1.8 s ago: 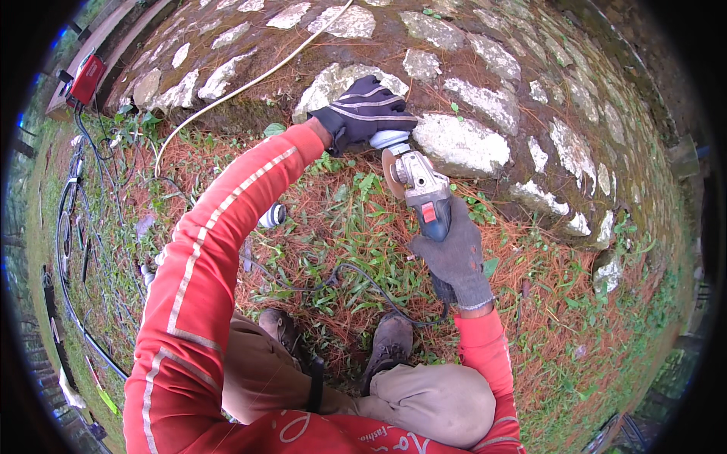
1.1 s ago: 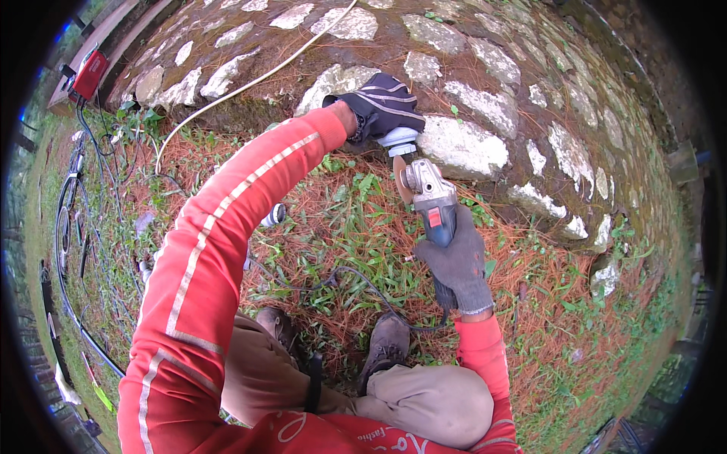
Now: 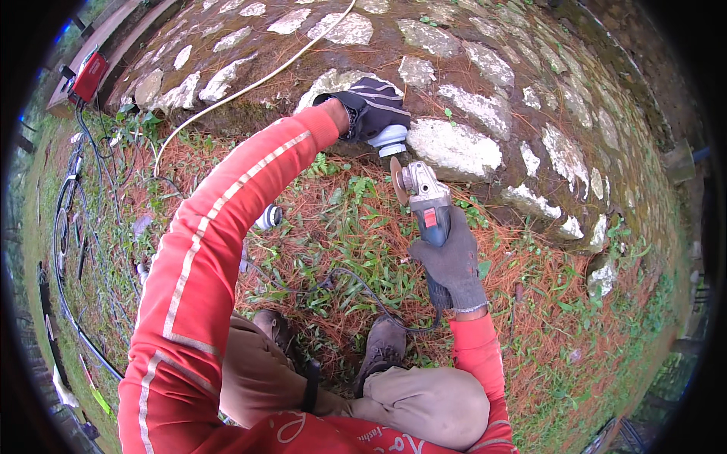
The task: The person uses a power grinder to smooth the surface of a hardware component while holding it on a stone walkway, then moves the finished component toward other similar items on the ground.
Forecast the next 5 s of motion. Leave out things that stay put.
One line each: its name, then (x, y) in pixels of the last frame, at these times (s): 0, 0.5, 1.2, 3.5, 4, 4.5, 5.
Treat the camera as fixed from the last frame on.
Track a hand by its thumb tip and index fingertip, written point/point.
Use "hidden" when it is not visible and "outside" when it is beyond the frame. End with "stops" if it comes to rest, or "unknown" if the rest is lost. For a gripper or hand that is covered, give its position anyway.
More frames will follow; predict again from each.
left hand: (374, 123)/(401, 116) (370, 125)/(396, 116) (393, 129)/(400, 123) (387, 123)/(412, 112) (375, 127)/(404, 119) (376, 125)/(405, 114) (385, 128)/(418, 118)

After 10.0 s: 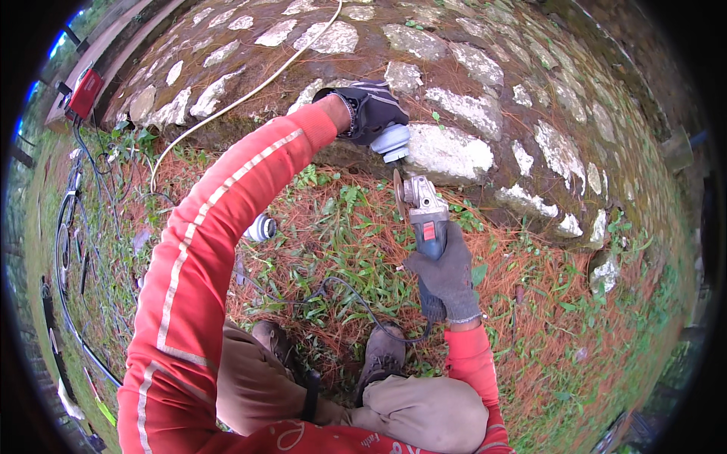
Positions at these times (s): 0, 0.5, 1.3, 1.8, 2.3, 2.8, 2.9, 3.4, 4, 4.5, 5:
angle grinder: (428, 224) (426, 214) (428, 226) (427, 216) (427, 213) (448, 241) (448, 240) (451, 249) (439, 250) (429, 247) (433, 244)
pale grey ribbed finial: (391, 140) (393, 141) (392, 140) (394, 141) (394, 139) (299, 158) (265, 181) (245, 195) stops
pale grey ribbed finial: hidden hidden hidden hidden hidden hidden hidden hidden (176, 270) (173, 250) (350, 145)
left hand: (381, 127)/(398, 125) (384, 127)/(404, 121) (383, 126)/(405, 121) (384, 126)/(399, 123) (384, 126)/(397, 124) (283, 169)/(299, 137) (253, 193)/(263, 163) (191, 224)/(175, 190) (172, 282)/(167, 259) (178, 269)/(161, 230) (341, 152)/(366, 122)
right hand: (412, 257)/(433, 232) (410, 248)/(432, 222) (411, 259)/(433, 233) (410, 250)/(433, 224) (411, 246)/(434, 220) (425, 270)/(444, 244) (426, 271)/(444, 244) (431, 273)/(451, 240) (420, 278)/(438, 242) (409, 280)/(426, 255) (412, 275)/(435, 249)

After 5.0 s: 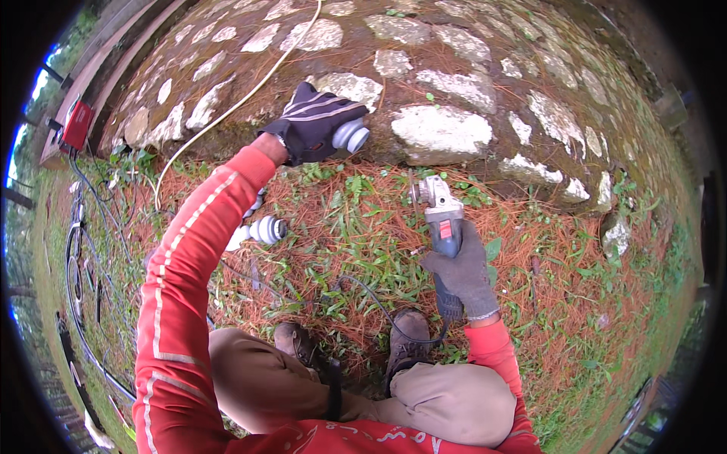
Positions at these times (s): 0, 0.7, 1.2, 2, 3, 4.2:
angle grinder: (444, 222) (432, 205) (428, 200) (430, 203) (434, 209) (432, 198)
pale grey ribbed finial: (350, 135) (388, 136) (387, 137) (389, 135) (393, 133) (397, 132)
left hand: (342, 143)/(362, 110) (395, 121)/(399, 116) (392, 126)/(401, 120) (396, 122)/(403, 119) (398, 117)/(404, 115) (404, 122)/(404, 119)
right hand: (427, 255)/(447, 227) (420, 239)/(441, 204) (417, 237)/(437, 196) (419, 239)/(437, 206) (423, 243)/(439, 210) (420, 233)/(436, 199)

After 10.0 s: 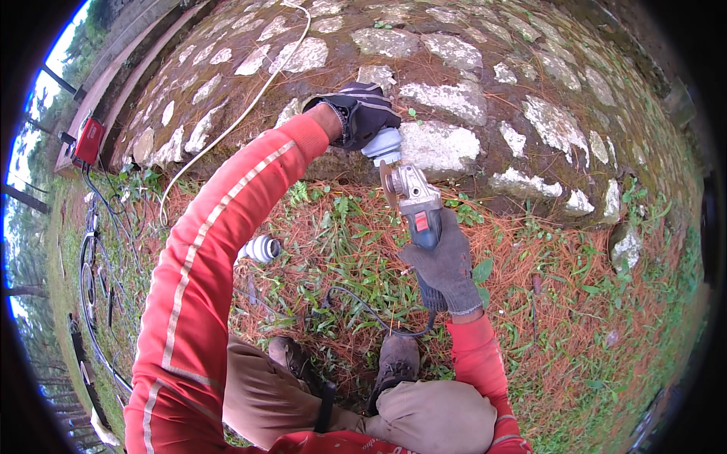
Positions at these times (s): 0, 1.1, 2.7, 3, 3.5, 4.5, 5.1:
left hand: (370, 133)/(387, 128) (381, 129)/(391, 127) (374, 129)/(396, 125) (377, 126)/(401, 118) (381, 128)/(394, 125) (381, 123)/(401, 114) (376, 124)/(395, 120)

